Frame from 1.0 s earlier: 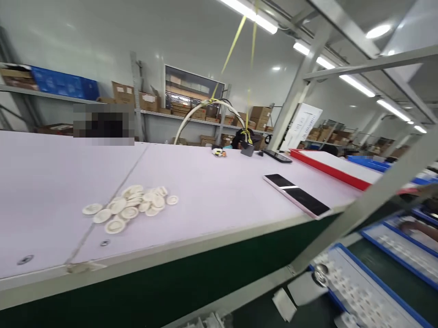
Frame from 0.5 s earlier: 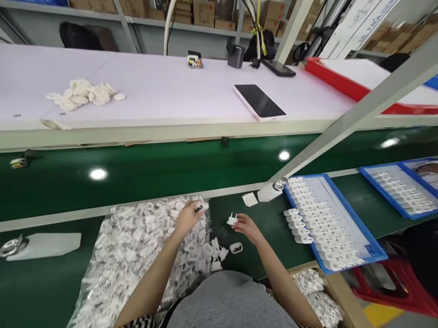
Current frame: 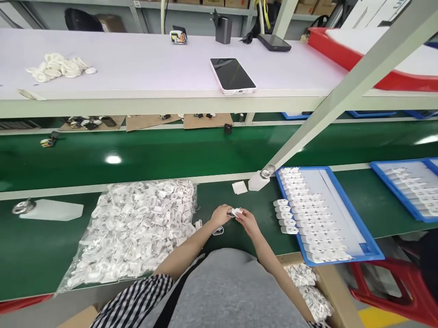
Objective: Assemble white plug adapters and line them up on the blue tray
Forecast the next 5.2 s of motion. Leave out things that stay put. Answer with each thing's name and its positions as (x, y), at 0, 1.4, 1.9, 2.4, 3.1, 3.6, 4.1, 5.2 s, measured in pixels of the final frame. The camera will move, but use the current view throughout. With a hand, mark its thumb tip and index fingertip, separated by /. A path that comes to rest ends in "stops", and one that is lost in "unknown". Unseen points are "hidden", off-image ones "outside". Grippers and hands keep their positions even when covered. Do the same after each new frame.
white adapter housing: (231, 214) (228, 212) (242, 221) (258, 231) (284, 240) (293, 236) (292, 236) (314, 188)
bunch of white plug adapters: (288, 227) (288, 227) (288, 227) (288, 227) (288, 227) (288, 227) (290, 230) (310, 183)

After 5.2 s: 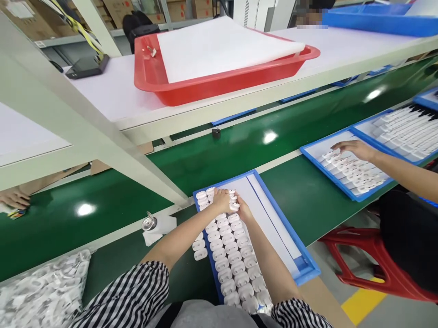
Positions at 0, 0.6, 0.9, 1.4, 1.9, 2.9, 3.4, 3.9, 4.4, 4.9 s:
bunch of white plug adapters: (199, 246) (199, 246) (199, 246) (199, 247) (218, 186) (230, 180) (228, 184) (225, 188) hidden hidden
left hand: (230, 212)/(229, 193) (209, 201)/(217, 197) (197, 263)/(194, 229) (200, 260)/(200, 231) (223, 200)/(200, 170) (230, 179)/(231, 177) (227, 186)/(230, 185) (224, 202)/(225, 197) (140, 322)/(150, 310) outside
right hand: (237, 193)/(231, 190) (230, 197)/(227, 194) (235, 194)/(233, 191) (239, 199)/(237, 199) (240, 184)/(235, 183) (228, 191)/(223, 189) (249, 198)/(246, 199) (276, 232)/(272, 229) (184, 272)/(187, 262) outside/(124, 296)

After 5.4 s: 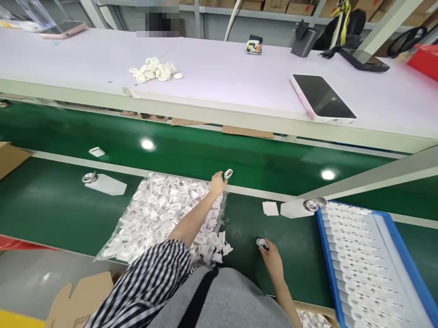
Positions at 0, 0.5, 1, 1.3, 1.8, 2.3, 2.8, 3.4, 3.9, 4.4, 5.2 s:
white adapter housing: (262, 244) (285, 244) stops
white adapter housing: (228, 174) (233, 189) (238, 230) (245, 237) (247, 237) (247, 237) (245, 238) (247, 238) (248, 243) (250, 248) (262, 232)
white adapter housing: (96, 152) (96, 152) (96, 152) (96, 152) (96, 152) (96, 152) (96, 152) (96, 152) (96, 152) (96, 152) (178, 164)
white pronged plug insert: hidden hidden hidden (265, 264) (266, 258) (253, 259) (247, 238) hidden hidden hidden hidden
left hand: (224, 180)/(222, 172) (235, 191)/(234, 185) (237, 234)/(238, 226) (242, 239)/(246, 231) (268, 269)/(267, 250) (252, 253)/(256, 260) (242, 241)/(245, 232) (243, 239)/(244, 232) (246, 243)/(247, 242) (242, 240)/(241, 235) (177, 166)/(172, 158)
right hand: (261, 246)/(261, 239) (260, 241)/(262, 230) (244, 257)/(242, 243) (258, 270)/(254, 259) (268, 250)/(266, 249) (258, 264)/(252, 253) (248, 239)/(245, 236) (248, 239)/(246, 233) (248, 238)/(247, 238) (251, 251)/(251, 246) (222, 244)/(217, 234)

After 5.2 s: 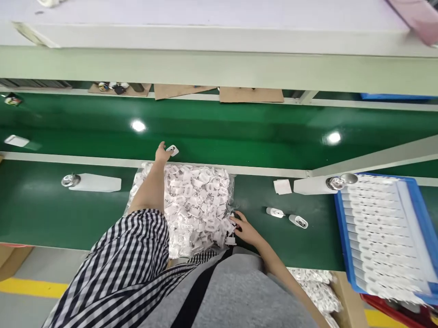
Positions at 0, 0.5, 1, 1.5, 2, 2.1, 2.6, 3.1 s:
white adapter housing: (172, 150) (247, 208) (269, 246) (270, 247) (271, 250) (271, 250) (272, 253) (287, 244)
white pronged plug insert: (233, 221) (254, 219) (260, 221) hidden hidden hidden hidden hidden
left hand: (172, 151)/(165, 142) (240, 200)/(240, 191) (250, 222)/(251, 213) (250, 221)/(252, 213) (254, 220)/(256, 220) unknown
right hand: (234, 228)/(228, 219) (252, 222)/(253, 218) (260, 221)/(256, 217) (256, 220)/(252, 214) (259, 219)/(252, 214) (260, 219)/(252, 215) (257, 226)/(254, 220) (275, 225)/(276, 224)

